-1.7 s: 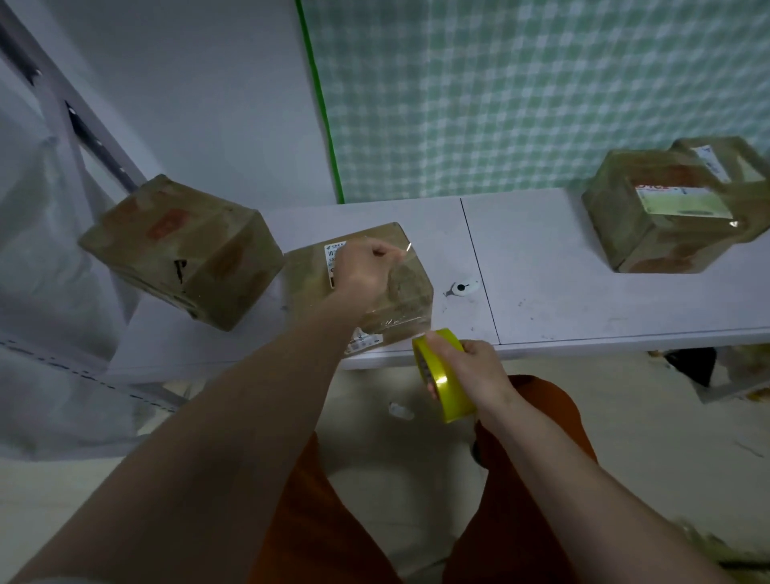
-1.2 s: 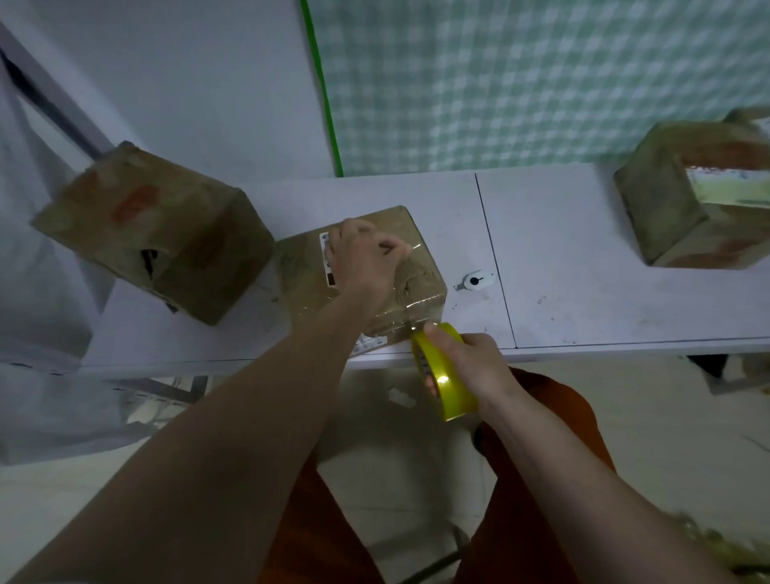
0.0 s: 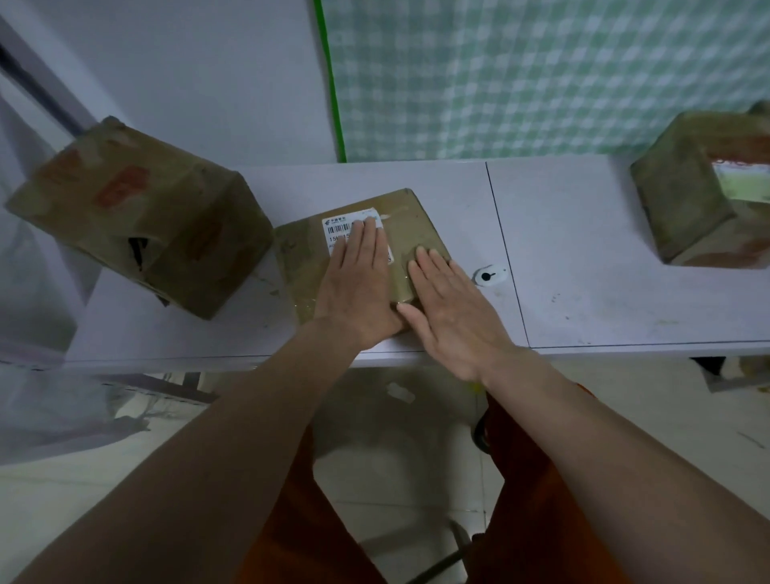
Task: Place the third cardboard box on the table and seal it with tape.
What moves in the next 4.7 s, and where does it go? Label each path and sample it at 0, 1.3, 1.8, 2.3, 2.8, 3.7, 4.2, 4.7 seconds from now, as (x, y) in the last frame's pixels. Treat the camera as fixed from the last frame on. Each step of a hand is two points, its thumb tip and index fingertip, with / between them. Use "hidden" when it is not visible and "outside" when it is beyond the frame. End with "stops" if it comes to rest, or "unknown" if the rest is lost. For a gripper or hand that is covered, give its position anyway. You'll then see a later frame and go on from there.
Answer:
small cardboard box with white 15H label: (361, 265) (365, 275) (360, 300) (364, 304) (357, 289) (365, 288) (352, 283) (352, 283)
yellow packing tape roll: hidden (453, 352) (474, 264) (436, 239) (469, 313) (455, 352) stops
left hand: (415, 300)/(380, 220) (352, 327)/(281, 276) (306, 258)/(253, 281) (435, 345)/(388, 212) (423, 308)/(388, 201) (399, 317)/(366, 209) (398, 309)/(358, 213) (400, 315)/(369, 226)
right hand: (399, 303)/(412, 256) (443, 294)/(435, 280) (481, 160)/(445, 217) (458, 170)/(434, 218) (471, 254)/(461, 297) (468, 319)/(480, 325) (381, 248)/(381, 206) (387, 273)/(404, 219)

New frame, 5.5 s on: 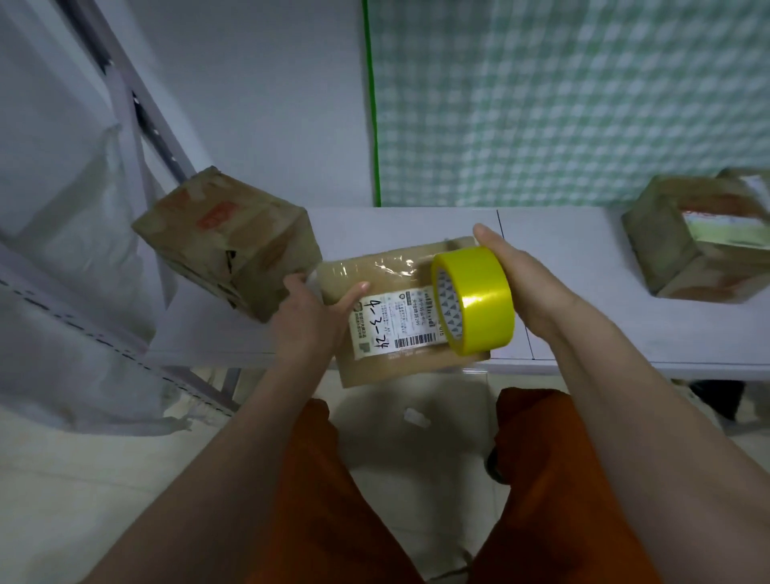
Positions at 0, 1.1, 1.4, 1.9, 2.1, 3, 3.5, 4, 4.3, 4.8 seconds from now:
small cardboard box with white 15H label: (403, 313) (388, 309) (387, 307) (385, 303) (387, 302) (390, 302) (393, 295) (386, 284) stops
yellow packing tape roll: (472, 299) (424, 255) (438, 285) (460, 343) (462, 366) (458, 370) (446, 257) (425, 225) (454, 275) (461, 331)
left hand: (365, 283)/(306, 281) (424, 345)/(393, 266) (426, 340)/(393, 264) (425, 335)/(389, 262) (424, 337)/(390, 262) (376, 333)/(351, 288) (367, 267)/(332, 261) (416, 297)/(398, 242) stops
right hand: (471, 229)/(452, 265) (420, 257)/(420, 265) (434, 264)/(432, 281) (448, 302)/(452, 329) (448, 325)/(455, 354) (440, 307)/(444, 313) (450, 207)/(436, 232) (423, 210)/(424, 237) (446, 228)/(449, 258) (455, 289)/(459, 319)

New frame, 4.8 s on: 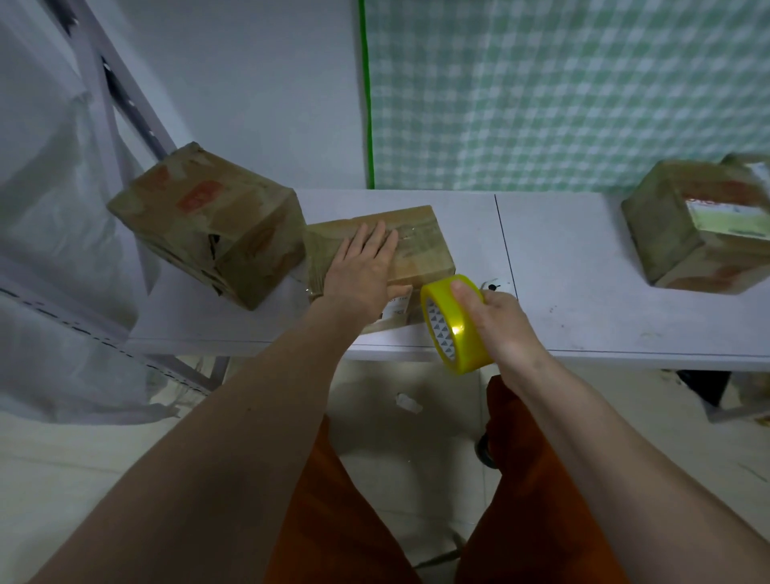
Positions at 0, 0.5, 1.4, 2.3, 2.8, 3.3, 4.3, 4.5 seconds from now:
small cardboard box with white 15H label: (379, 267) (379, 263) (399, 309) (396, 294) (389, 278) (394, 275) (389, 234) (397, 230)
yellow packing tape roll: (457, 323) (445, 328) (437, 251) (448, 244) (467, 308) (465, 355) (437, 318) (437, 318)
left hand: (411, 281)/(391, 223) (404, 284)/(385, 238) (351, 273)/(304, 257) (435, 335)/(403, 261) (432, 316)/(398, 247) (430, 315)/(402, 244) (432, 297)/(399, 292) (437, 291)/(411, 288)
right hand: (452, 279)/(455, 310) (436, 299)/(451, 304) (439, 220)/(426, 242) (446, 219)/(447, 239) (455, 256)/(463, 289) (453, 307)/(463, 344) (434, 266)/(445, 270) (471, 269)/(467, 278)

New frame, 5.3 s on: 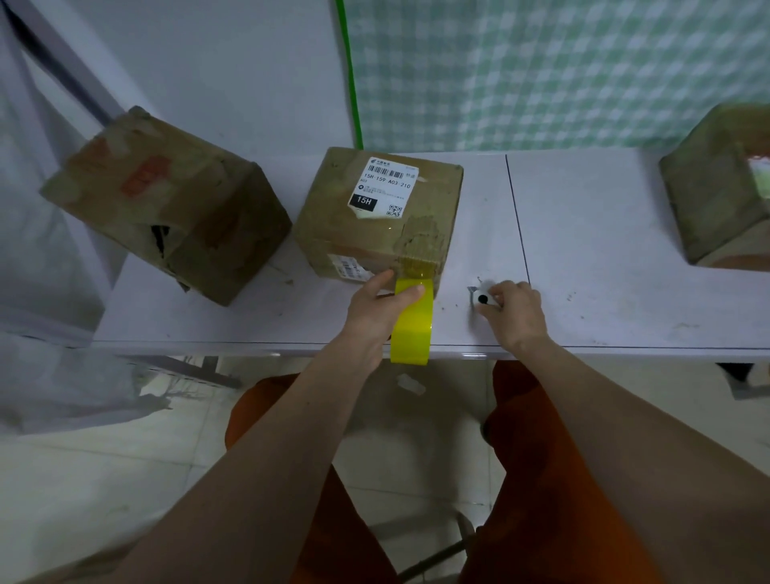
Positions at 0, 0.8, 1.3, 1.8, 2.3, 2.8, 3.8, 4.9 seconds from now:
yellow packing tape roll: (411, 320) (406, 324) (401, 322) (397, 320) (370, 332) (382, 354) (433, 420) (550, 291)
small white cutter: (485, 299) (428, 274) (485, 292) hidden hidden hidden hidden (482, 287)
left hand: (425, 284)/(395, 269) (415, 276)/(403, 273) (416, 278)/(402, 274) (402, 272)/(399, 274) (366, 285)/(363, 290) (383, 307)/(381, 315) (454, 366)/(437, 343) (506, 289)/(506, 239)
right hand: (479, 301)/(491, 291) (422, 275)/(421, 269) (480, 291)/(486, 287) (405, 260)/(405, 222) (397, 246)/(397, 211) (389, 309)/(381, 287) (450, 367)/(452, 373) (582, 321)/(569, 301)

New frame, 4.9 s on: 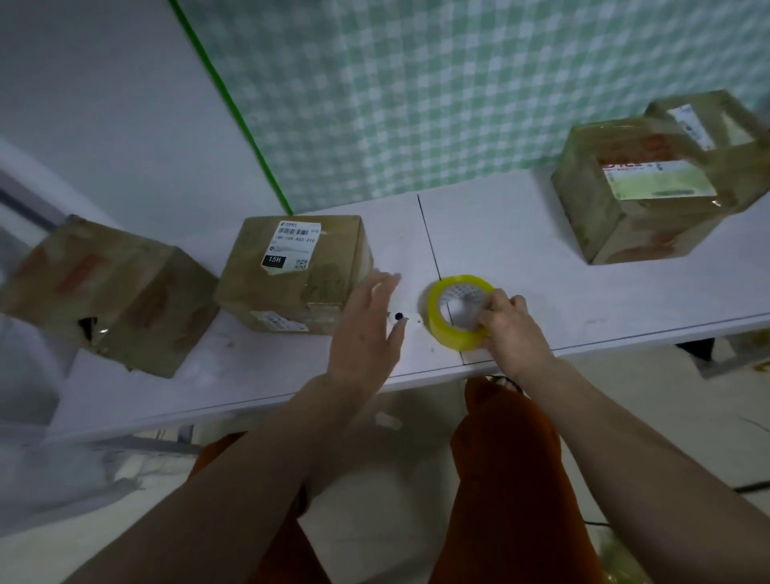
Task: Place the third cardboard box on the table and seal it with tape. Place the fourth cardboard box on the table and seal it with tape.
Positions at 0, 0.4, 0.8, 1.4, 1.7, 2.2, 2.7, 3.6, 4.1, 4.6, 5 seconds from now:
small cardboard box with white 15H label: (296, 273) (301, 270) (302, 272) (309, 291) (275, 261) (314, 299) (584, 189) (660, 114) stops
torn cardboard box with red print: (108, 295) (108, 295) (108, 295) (108, 295) (108, 295) (108, 295) (108, 295) (108, 295) (108, 295) (113, 292) (170, 288)
left hand: (400, 320)/(391, 276) (262, 267)/(224, 248) (274, 287)/(240, 277) (264, 276)/(220, 275) (244, 319)/(192, 274) (217, 306)/(214, 301) (495, 220)/(475, 154) (477, 242)/(474, 211) (191, 312)/(160, 273) (86, 305)/(95, 336) (166, 340)/(166, 337)
right hand: (489, 335)/(477, 319) (316, 317)/(333, 250) (346, 325)/(312, 266) (309, 235)/(339, 229) (330, 248)/(327, 217) (389, 279)/(391, 261) (717, 183)/(707, 165) (638, 259)/(657, 223) (317, 296)/(308, 257) (169, 299)/(139, 258) (196, 294)/(191, 259)

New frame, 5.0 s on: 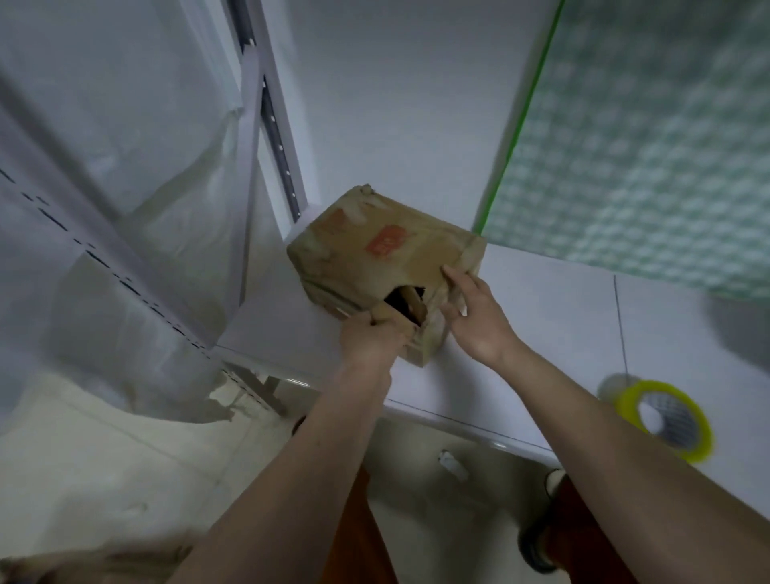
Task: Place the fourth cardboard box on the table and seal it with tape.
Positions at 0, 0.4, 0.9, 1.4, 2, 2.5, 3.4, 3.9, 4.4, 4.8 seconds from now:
torn cardboard box with red print: (385, 271) (438, 331) (439, 343) stops
left hand: (393, 326)/(398, 324) (517, 432)/(526, 437) (533, 459)/(545, 410) (532, 449)/(544, 438) (532, 448)/(541, 434) (532, 450)/(536, 440) (535, 442)/(532, 435) (537, 432)/(538, 430) (539, 427)/(534, 418) (518, 429)/(525, 414)
right hand: (444, 299)/(446, 263) (534, 401)/(539, 359) (566, 429)/(564, 402) (560, 440)/(573, 405) (566, 427)/(574, 417) (564, 432)/(579, 446) (561, 408)/(569, 422) (547, 435)/(578, 451) (559, 422)/(562, 420) (538, 417)/(541, 423)

